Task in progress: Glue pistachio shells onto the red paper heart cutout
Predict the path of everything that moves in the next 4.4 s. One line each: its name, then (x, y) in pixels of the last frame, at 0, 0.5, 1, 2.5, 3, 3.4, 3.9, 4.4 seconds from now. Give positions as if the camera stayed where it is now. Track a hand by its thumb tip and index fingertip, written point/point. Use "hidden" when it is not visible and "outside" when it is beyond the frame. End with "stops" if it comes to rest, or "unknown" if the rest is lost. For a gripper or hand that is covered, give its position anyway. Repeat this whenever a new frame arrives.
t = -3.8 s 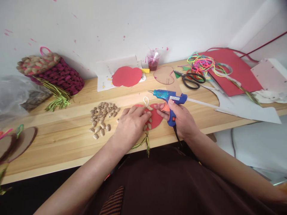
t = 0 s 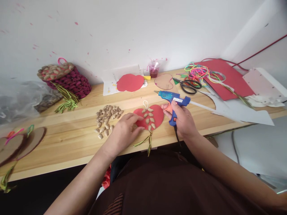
blue hot glue gun: (174, 102) (179, 103) (179, 103) (187, 103) (185, 129) (185, 133) stops
pistachio shell: (146, 115) hidden hidden (149, 113) (139, 119) (138, 125) stops
left hand: (142, 126)/(143, 121) (148, 121)/(150, 120) (149, 119)/(152, 119) (149, 112)/(148, 110) (136, 121)/(137, 118) (136, 127)/(137, 122) stops
right hand: (173, 99)/(167, 104) (178, 101)/(171, 107) (177, 101)/(171, 107) (188, 103)/(175, 109) (183, 135)/(173, 143) (181, 143)/(171, 149) stops

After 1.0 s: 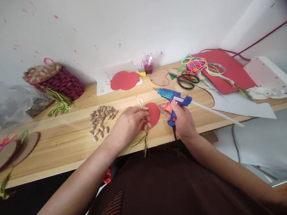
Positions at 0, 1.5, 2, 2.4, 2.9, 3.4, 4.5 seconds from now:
blue hot glue gun: (174, 100) (182, 100) (178, 130) (179, 135) (178, 135) (178, 134) (178, 132)
pistachio shell: hidden (142, 112) (130, 121) (129, 127) (129, 128) (130, 127) (131, 126)
left hand: (145, 119)/(148, 118) (142, 113)/(141, 110) (126, 123)/(129, 119) (125, 131)/(127, 124) (125, 131)/(128, 124) stops
right hand: (172, 99)/(166, 105) (183, 100)/(170, 107) (176, 138)/(166, 146) (174, 145)/(165, 152) (172, 146)/(165, 153) (172, 146)/(166, 153) (172, 143)/(166, 151)

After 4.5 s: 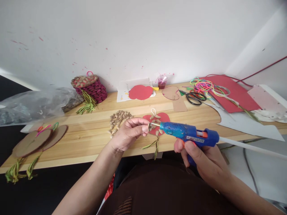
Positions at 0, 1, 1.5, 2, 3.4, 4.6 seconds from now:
blue hot glue gun: (189, 134) (188, 133) (190, 134) (186, 138) (187, 136) (188, 115)
pistachio shell: (150, 127) (150, 125) (149, 123) (149, 122) (149, 122) (158, 120)
left hand: (149, 128)/(148, 126) (149, 127)/(149, 124) (147, 125)/(148, 122) (148, 123)/(148, 121) (148, 123)/(148, 121) (157, 122)/(158, 120)
right hand: (184, 142)/(178, 150) (184, 141)/(177, 148) (184, 141)/(179, 149) (182, 146)/(177, 153) (182, 145)/(178, 152) (187, 112)/(180, 121)

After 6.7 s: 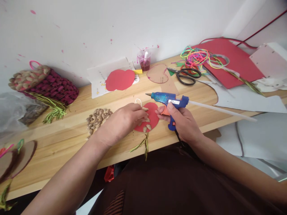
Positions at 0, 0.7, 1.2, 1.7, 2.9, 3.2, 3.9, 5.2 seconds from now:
left hand: (144, 118)/(148, 119) (145, 118)/(149, 117) (145, 118)/(149, 118) (144, 117)/(148, 119) (140, 127)/(148, 119) (144, 126)/(149, 121) (134, 124)/(138, 119) (137, 120)/(139, 125)

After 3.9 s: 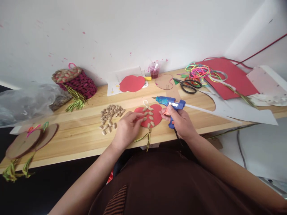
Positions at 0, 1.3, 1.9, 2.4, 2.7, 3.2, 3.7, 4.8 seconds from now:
blue hot glue gun: (171, 105) (173, 106) (174, 106) (173, 107) (178, 110) (172, 130) (172, 133) (173, 133)
pistachio shell: (145, 119) hidden (142, 118) (141, 117) (141, 115) (134, 124) (134, 127) (135, 128)
left hand: (141, 119)/(144, 116) (143, 116)/(145, 121) (140, 119)/(142, 119) (139, 119)/(142, 119) (140, 118)/(139, 116) (131, 125)/(135, 121) (132, 128)/(135, 124) (133, 130)/(135, 126)
right hand: (169, 106)/(164, 111) (171, 106)/(166, 112) (172, 106)/(167, 112) (171, 106)/(166, 113) (176, 111)/(168, 119) (168, 137)/(164, 146) (168, 141)/(164, 149) (168, 141)/(165, 149)

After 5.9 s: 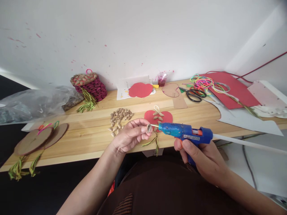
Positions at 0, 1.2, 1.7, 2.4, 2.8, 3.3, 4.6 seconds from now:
blue hot glue gun: (186, 134) (184, 138) (184, 137) (183, 137) (183, 137) (183, 137) (185, 113)
pistachio shell: hidden (149, 125) (149, 125) (148, 124) (149, 124) (149, 125) (156, 121)
right hand: (182, 140)/(178, 149) (181, 145)/(179, 153) (180, 144)/(180, 153) (179, 143)/(180, 153) (179, 143)/(180, 152) (180, 143)/(180, 152) (186, 111)/(176, 115)

